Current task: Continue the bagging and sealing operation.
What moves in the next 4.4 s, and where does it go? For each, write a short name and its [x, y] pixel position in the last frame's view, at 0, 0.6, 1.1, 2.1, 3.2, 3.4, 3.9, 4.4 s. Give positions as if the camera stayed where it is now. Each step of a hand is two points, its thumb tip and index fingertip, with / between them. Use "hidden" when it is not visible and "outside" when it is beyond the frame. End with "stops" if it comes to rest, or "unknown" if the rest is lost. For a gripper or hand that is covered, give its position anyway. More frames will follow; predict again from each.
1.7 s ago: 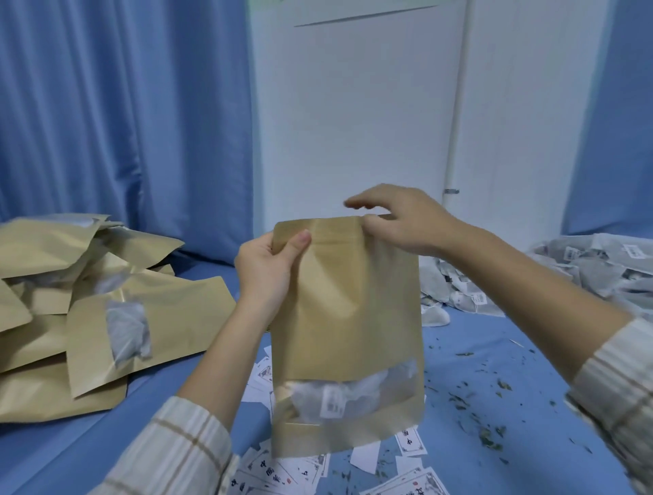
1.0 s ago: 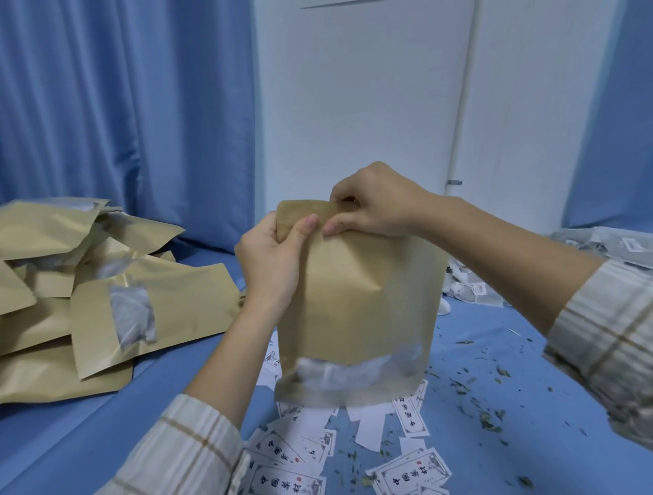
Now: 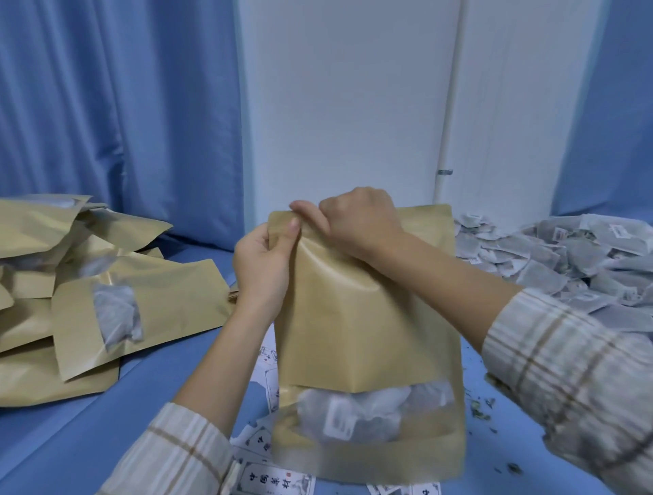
kraft paper pouch with window: [365, 342] [346, 353] [328, 328] [146, 208] [141, 268] stops
kraft paper pouch with window: hidden hidden hidden [314, 283] [296, 278] [293, 275] [208, 270] [240, 337]
left hand: [295, 218]/[288, 248] [278, 225]/[271, 251] [246, 236]/[250, 257] [159, 290]/[209, 304] [247, 310]/[247, 321] [232, 279]/[248, 299] [243, 278]/[243, 272] [316, 325]/[292, 263]
right hand: [291, 205]/[329, 224] [378, 190]/[408, 231] [371, 278]/[365, 279] [197, 214]/[204, 222] [292, 305]/[291, 301] [293, 292]/[285, 283] [300, 302]/[281, 286] [321, 300]/[312, 325]

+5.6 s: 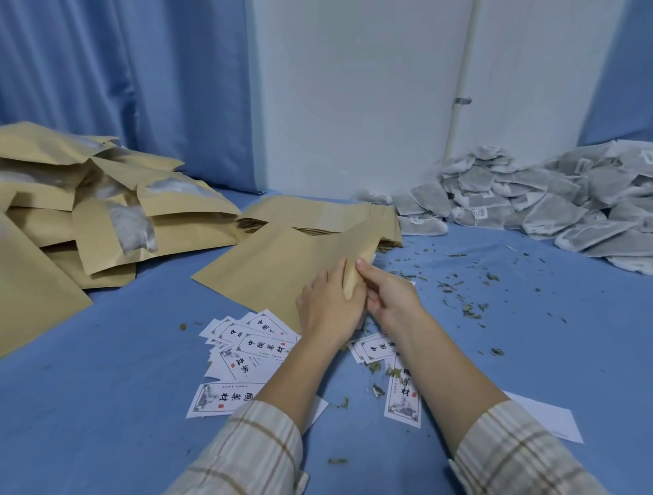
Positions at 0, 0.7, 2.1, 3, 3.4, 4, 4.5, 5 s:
kraft paper pouch with window: [291, 265] [293, 274] [279, 265] [314, 258] [298, 270] [396, 238] [482, 235] [485, 238]
left hand: [358, 276]/[345, 254] [341, 264]/[358, 271] [332, 301]/[338, 291] [385, 264]/[377, 273] [371, 276]/[374, 239] [445, 242]/[449, 197] [546, 237]/[539, 207] [546, 238]/[533, 214]

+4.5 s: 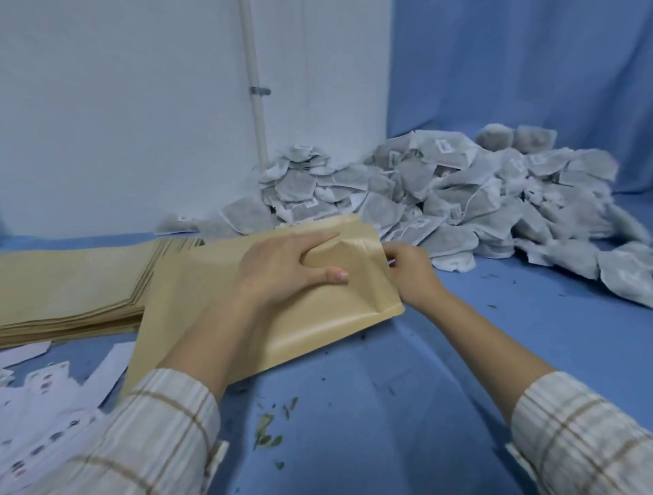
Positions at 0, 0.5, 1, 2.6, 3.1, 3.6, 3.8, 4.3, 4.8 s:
kraft paper pouch with window: [260, 301] [267, 299] [276, 291] [303, 293] [283, 301] [294, 294] [296, 298] [303, 298] [278, 302]
white herbal sachet: [454, 261] [454, 261] [454, 261] [454, 261] [419, 230] [418, 240] hidden hidden hidden
left hand: [353, 273]/[344, 227] [362, 263]/[348, 229] [366, 258]/[355, 218] [393, 262]/[383, 223] [374, 254]/[357, 220] [383, 247]/[365, 212] [391, 261]/[377, 224] [397, 263]/[383, 224] [372, 253]/[351, 221]
right hand: [368, 264]/[361, 269] [399, 240]/[409, 238] [370, 258]/[365, 247] [401, 253]/[392, 251] [436, 229]/[443, 227] [402, 243]/[403, 243] [392, 250]/[383, 251] [391, 234]/[378, 231] [402, 254]/[405, 241]

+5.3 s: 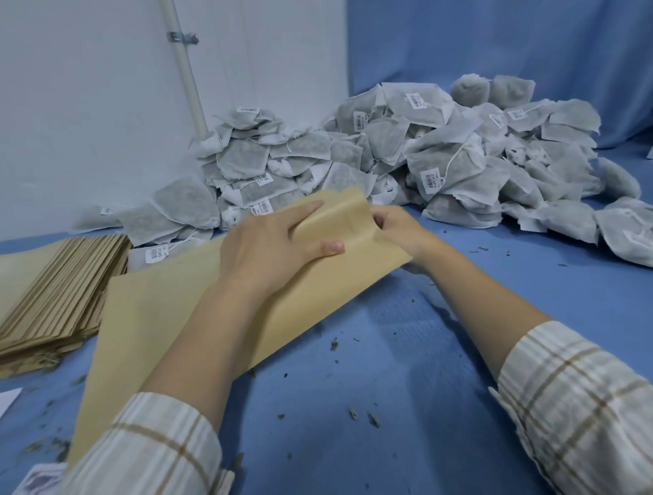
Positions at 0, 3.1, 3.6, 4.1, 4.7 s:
kraft paper pouch with window: [230, 311] [129, 327] hidden hidden hidden
left hand: [345, 235]/[319, 192] [383, 280]/[373, 153] unknown

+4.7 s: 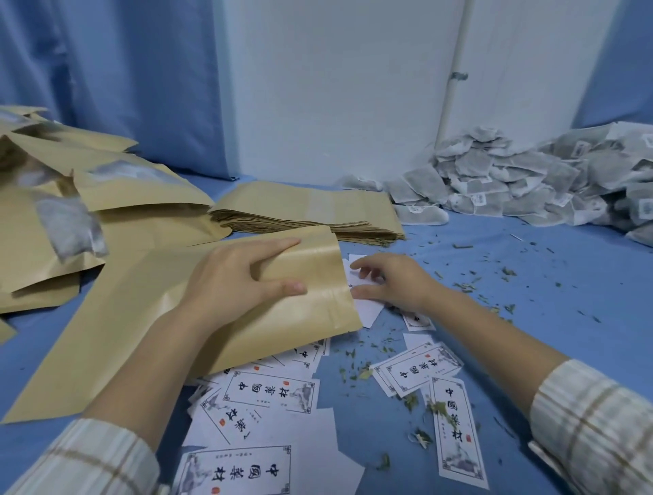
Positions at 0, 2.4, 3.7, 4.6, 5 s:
kraft paper pouch with window: [194, 311] [416, 124] [533, 151] [504, 147] [473, 158]
left hand: [309, 285]/[305, 235] [412, 40]/[387, 93] [430, 26]/[428, 51] [393, 21]/[381, 58] [364, 25]/[348, 80]
right hand: [347, 291]/[349, 267] [407, 91]/[401, 117] [467, 17]/[453, 11] [419, 47]/[493, 40] [478, 11]/[533, 57]

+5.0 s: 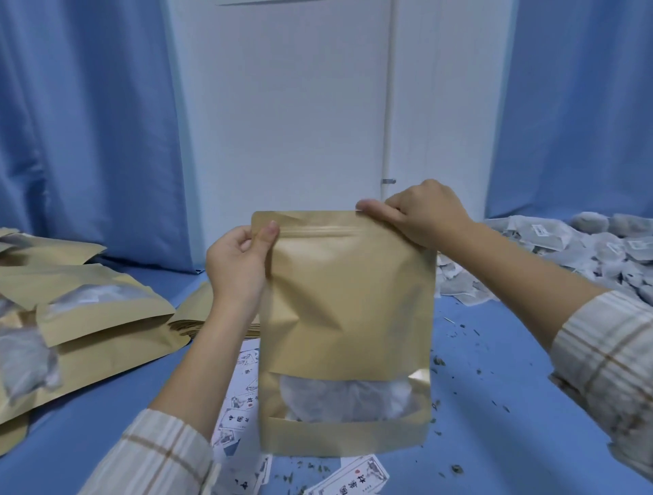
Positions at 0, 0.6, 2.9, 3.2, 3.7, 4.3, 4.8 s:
kraft paper pouch with window: [347, 332] [360, 344] outside outside stops
kraft paper pouch with window: [199, 304] [199, 304] [199, 304] [199, 304] [199, 304] [258, 293] [231, 289]
left hand: [276, 218]/[270, 247] [288, 222]/[280, 254] [48, 295]/[97, 294] [163, 331]/[175, 332] [263, 334]/[266, 331] [255, 318]/[254, 321] [234, 316]/[224, 287]
right hand: [355, 204]/[401, 226] [310, 211]/[358, 231] [38, 240]/[59, 275] [144, 291]/[137, 308] [266, 314]/[266, 303] [300, 344]/[295, 340] [264, 323]/[273, 337]

